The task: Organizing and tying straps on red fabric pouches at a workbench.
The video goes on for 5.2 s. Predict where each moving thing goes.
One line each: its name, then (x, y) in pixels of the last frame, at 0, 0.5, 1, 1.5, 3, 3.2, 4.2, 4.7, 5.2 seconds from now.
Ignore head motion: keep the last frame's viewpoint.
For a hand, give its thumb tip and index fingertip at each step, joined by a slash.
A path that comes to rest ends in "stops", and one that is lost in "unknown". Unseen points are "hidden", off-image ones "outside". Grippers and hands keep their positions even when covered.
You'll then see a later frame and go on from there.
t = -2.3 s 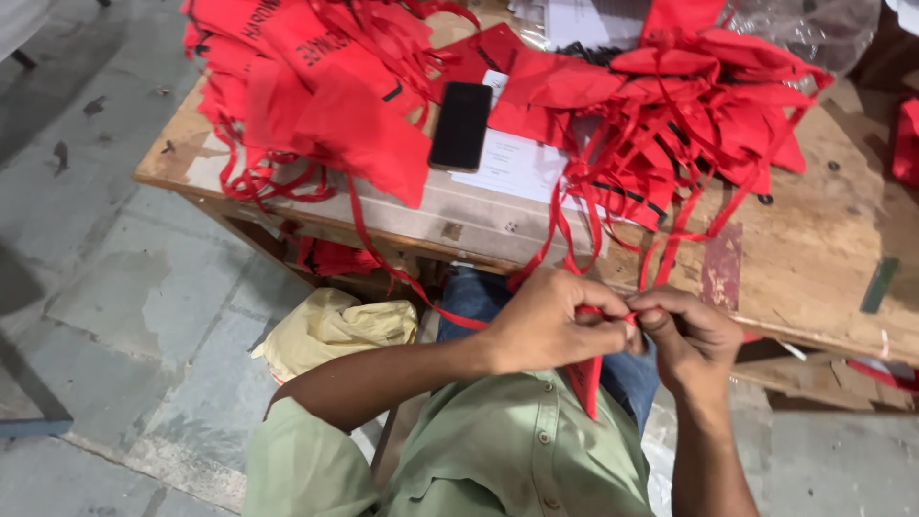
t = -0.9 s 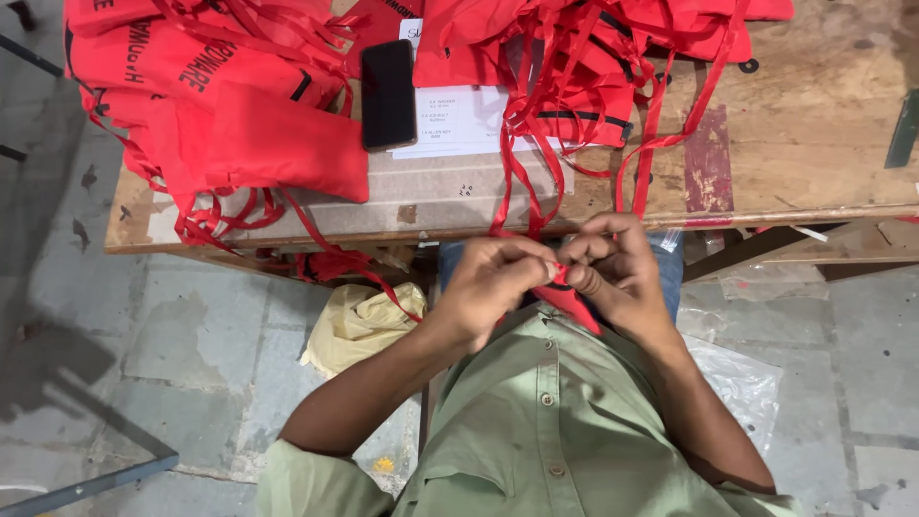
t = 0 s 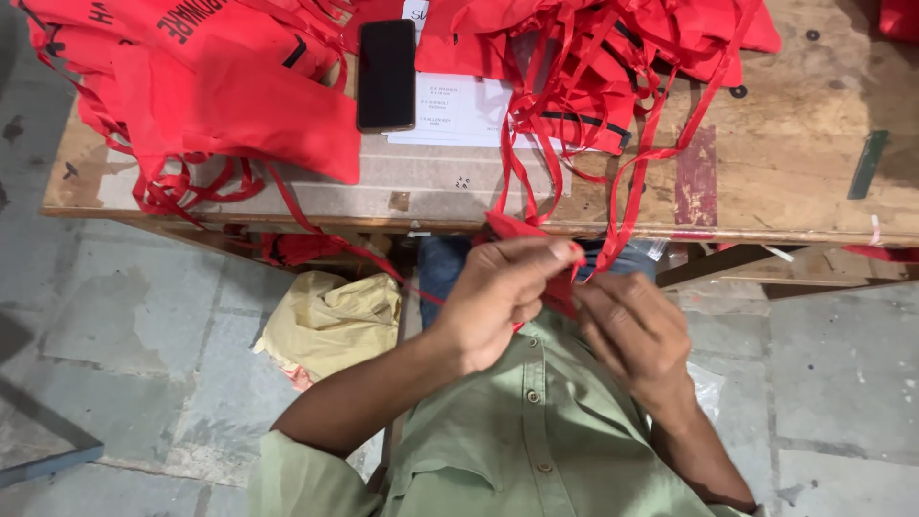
red fabric pouch: (549, 276) (551, 282) (564, 288) (565, 288) (553, 286) (546, 283) (547, 272) (644, 261) (807, 80)
long red ribbon: (402, 283) (398, 291) (404, 272) (405, 280) (397, 292) (400, 290) (406, 278) (410, 262) (444, 249)
left hand: (558, 261)/(574, 260) (576, 303)/(576, 293) (570, 305)/(579, 277) (569, 293)/(569, 274) (544, 277)/(550, 284) (547, 274)/(555, 274) (560, 275)/(567, 269) (603, 319)/(610, 303) (597, 254)/(602, 249)
right hand: (590, 298)/(594, 281) (584, 283)/(584, 266) (588, 268)/(579, 260) (584, 284)/(578, 261) (561, 297)/(578, 272) (584, 287)/(592, 274) (605, 300)/(606, 302) (710, 299)/(708, 263) (810, 145)/(831, 117)

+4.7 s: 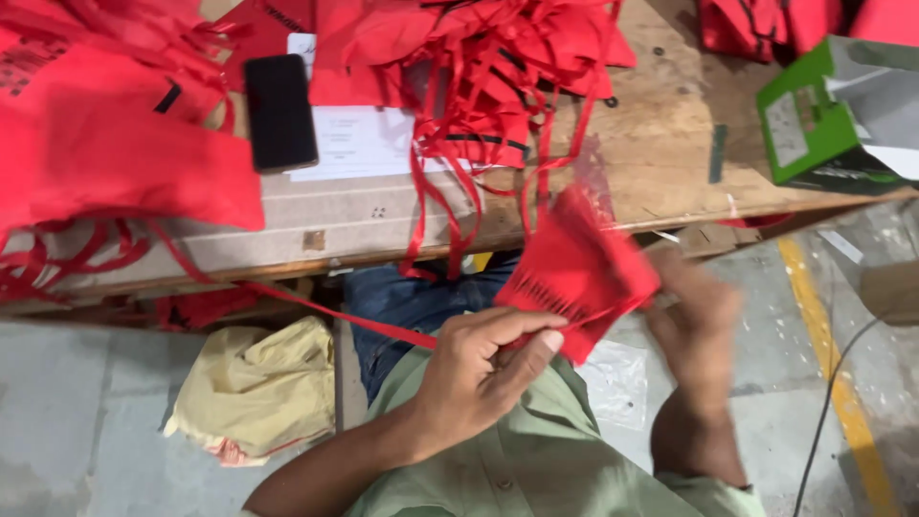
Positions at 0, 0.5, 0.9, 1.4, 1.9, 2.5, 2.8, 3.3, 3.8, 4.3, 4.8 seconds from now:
red fabric pouch: (577, 273) (671, 94) (671, 94) (671, 94) (671, 94) (671, 94) (671, 94) (671, 94) (671, 94) (671, 94) (662, 92)
long red ribbon: (352, 319) (380, 292) (381, 302) (384, 314) (376, 314) (377, 320) (391, 320) (411, 312) (399, 320) (377, 331) (325, 355)
flat gray metal blade: (717, 154) (717, 154) (717, 154) (697, 179) (592, 301) (572, 352) (573, 360) (606, 356) (598, 336) (788, 221) (691, 167)
left hand: (556, 339)/(558, 321) (531, 271)/(535, 265) (555, 299)/(562, 292) (559, 315)/(568, 311) (550, 339)/(552, 324) (542, 355)/(553, 319) (587, 379)/(626, 322) (609, 371)/(639, 301) (583, 330)/(587, 321) (498, 336)/(493, 274) (457, 346)/(449, 296)
right hand: (639, 298)/(632, 266) (684, 148)/(695, 124) (664, 231)/(694, 186) (692, 232)/(696, 203) (617, 309)/(620, 303) (593, 360)/(600, 352) (607, 365)/(616, 360) (631, 366)/(643, 362) (626, 355)/(637, 352) (805, 258)/(814, 260) (634, 143)/(662, 124)

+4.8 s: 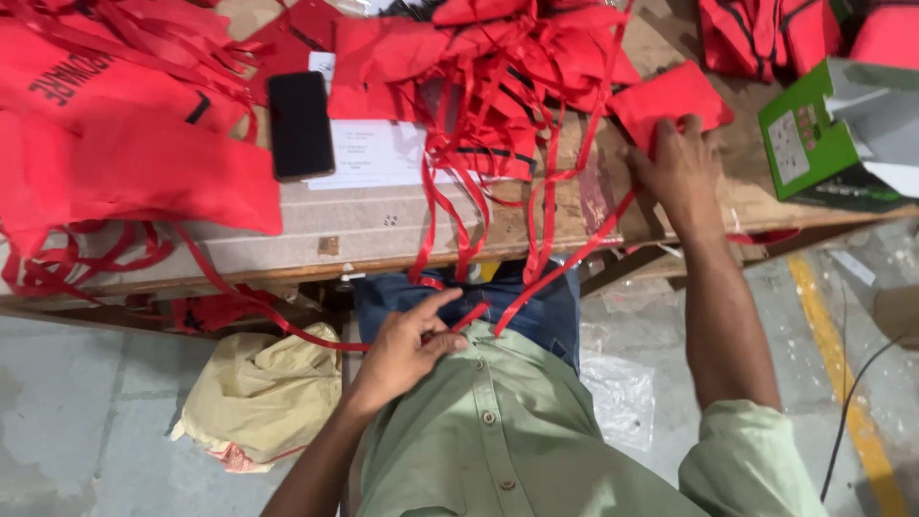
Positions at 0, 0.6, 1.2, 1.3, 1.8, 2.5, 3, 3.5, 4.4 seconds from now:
red fabric pouch: hidden hidden (731, 42) (721, 43) (721, 39) outside (618, 143) (608, 191) (608, 191)
long red ribbon: (330, 345) (293, 338) (327, 329) (330, 330) (332, 328) (335, 326) (340, 322) (367, 316) (352, 322)
left hand: (462, 341)/(456, 292) (453, 336)/(449, 299) (480, 342)/(481, 311) (485, 346)/(487, 315) (487, 347)/(488, 318) (491, 343)/(490, 332) (504, 319)/(513, 322) (555, 319)/(566, 326) (521, 328)/(521, 323)
right hand: (640, 152)/(668, 134) outside (721, 52)/(737, 36) (709, 76)/(727, 54) (720, 69)/(754, 48) outside (699, 164)/(682, 141) (584, 308)/(569, 289) (537, 336)/(530, 328)

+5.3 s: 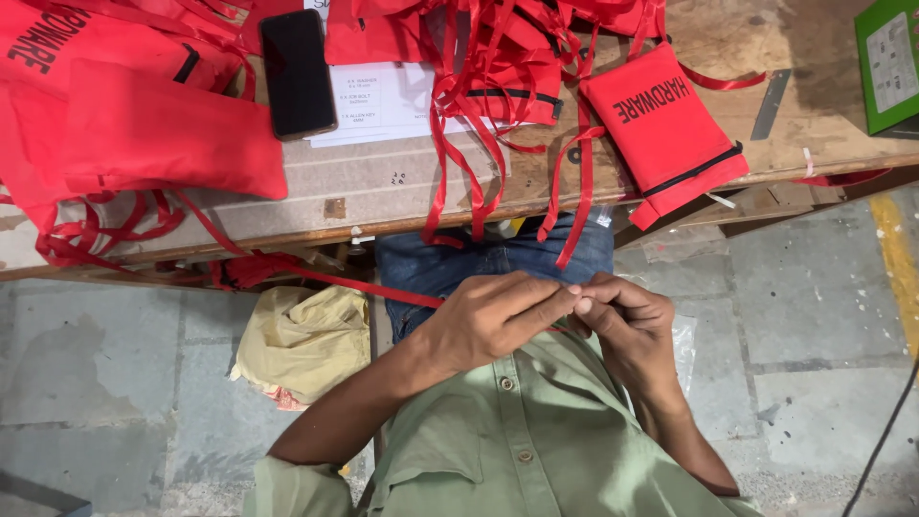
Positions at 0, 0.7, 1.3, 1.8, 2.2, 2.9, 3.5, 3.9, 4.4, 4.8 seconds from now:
red fabric pouch: (663, 132) (663, 132) (663, 132) (663, 132) (671, 133) (659, 158) stops
long red ribbon: (373, 289) (377, 273) (373, 275) (389, 276) (419, 272) (414, 268) (413, 270) (416, 268) (416, 287) (418, 282)
left hand: (555, 313)/(578, 283) (557, 294)/(545, 301) (546, 316)/(559, 294) (575, 284)/(558, 300) (646, 231)/(637, 192) (598, 246)/(602, 230) (596, 247)/(604, 231) (607, 244)/(604, 236) (595, 233)/(599, 235) (597, 235)/(599, 237)
right hand: (582, 304)/(576, 299) (571, 297)/(572, 291) (574, 306)/(568, 296) (590, 303)/(588, 296) (657, 278)/(644, 275) (651, 246)/(642, 239) (643, 240)/(636, 235) (641, 238)/(632, 233) (630, 263)/(634, 257) (613, 261)/(624, 250)

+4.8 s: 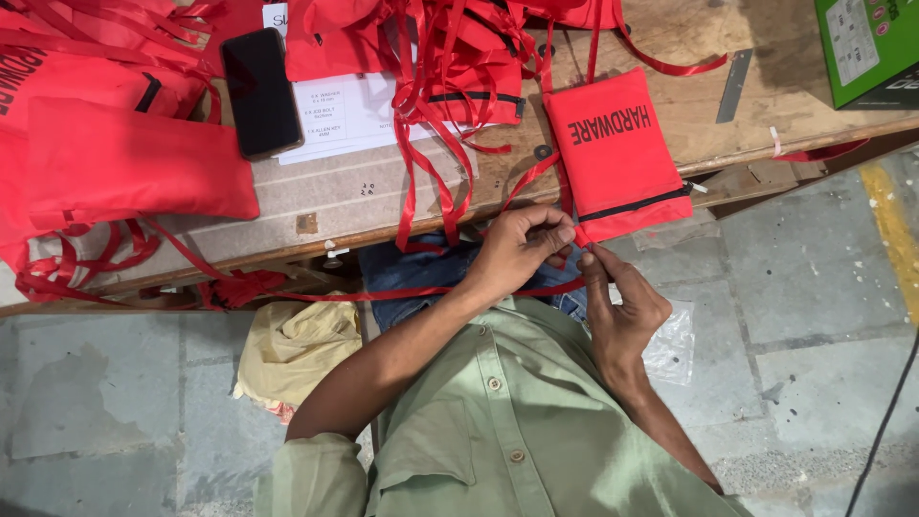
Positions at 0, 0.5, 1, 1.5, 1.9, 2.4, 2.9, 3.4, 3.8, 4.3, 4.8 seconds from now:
red fabric pouch: (616, 152) (616, 155) (614, 156) (608, 154) (603, 159) (578, 160) (563, 156) (551, 468) (480, 354) (478, 275) (417, 266)
long red ribbon: (395, 294) (396, 294) (396, 296) (391, 285) (394, 291) (371, 294) (352, 294) (322, 299) (311, 280) (279, 328) (301, 330)
left hand: (570, 232)/(574, 233) (573, 235)/(573, 233) (569, 242)/(574, 211) (552, 221)/(557, 216) (555, 237)/(550, 234) (542, 228)/(541, 219) (545, 229)/(539, 193) (561, 370)/(576, 351) (528, 294)/(541, 266) (479, 270)/(476, 282) (485, 249)/(506, 238)
right hand: (587, 257)/(597, 246) (579, 257)/(627, 216) (575, 250)/(639, 198) (571, 253)/(614, 200) (558, 265)/(591, 206) (547, 251)/(535, 197) (570, 207)/(564, 193) (638, 366)/(629, 366) (592, 265)/(597, 258) (535, 246)/(538, 243) (515, 265)/(511, 259)

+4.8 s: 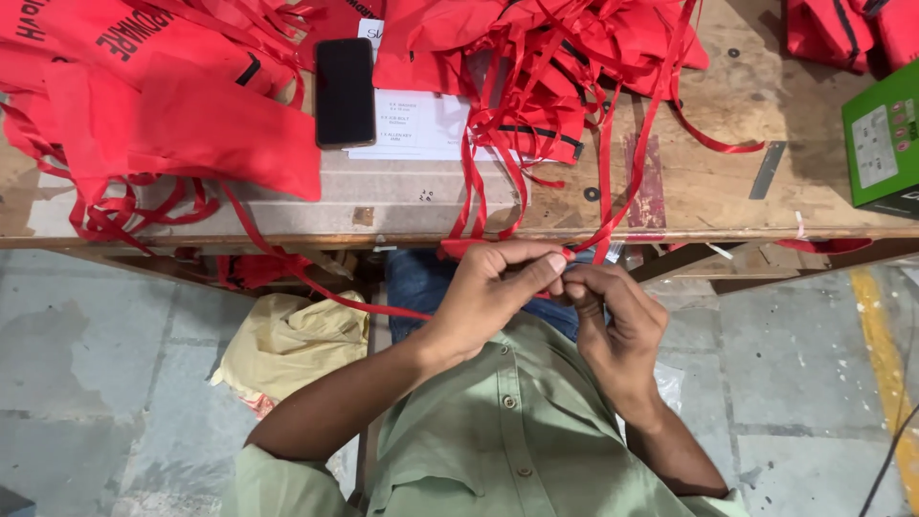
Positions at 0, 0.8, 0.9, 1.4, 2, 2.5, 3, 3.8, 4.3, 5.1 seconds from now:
red fabric pouch: (503, 261) (546, 290) (544, 290) (544, 285) (548, 287) (538, 291) (539, 289) (507, 261) (514, 272) (522, 273)
long red ribbon: (366, 307) (370, 306) (375, 307) (393, 289) (393, 289) (377, 300) (377, 306) (367, 298) stops
left hand: (553, 262)/(568, 258) (564, 274)/(559, 263) (561, 273)/(553, 261) (554, 267)/(561, 245) (547, 265)/(562, 246) (531, 267)/(533, 265) (539, 269)/(546, 263) (536, 249)/(550, 244) (549, 275)/(550, 261) (538, 278)/(537, 270)
right hand: (575, 283)/(574, 276) (563, 243)/(566, 239) (559, 242)/(565, 239) (562, 239)/(557, 237) (553, 240)/(540, 250) (539, 284)/(559, 234) (560, 275)/(568, 257) (554, 271)/(560, 258) (560, 278)/(557, 241) (557, 294)/(552, 267)

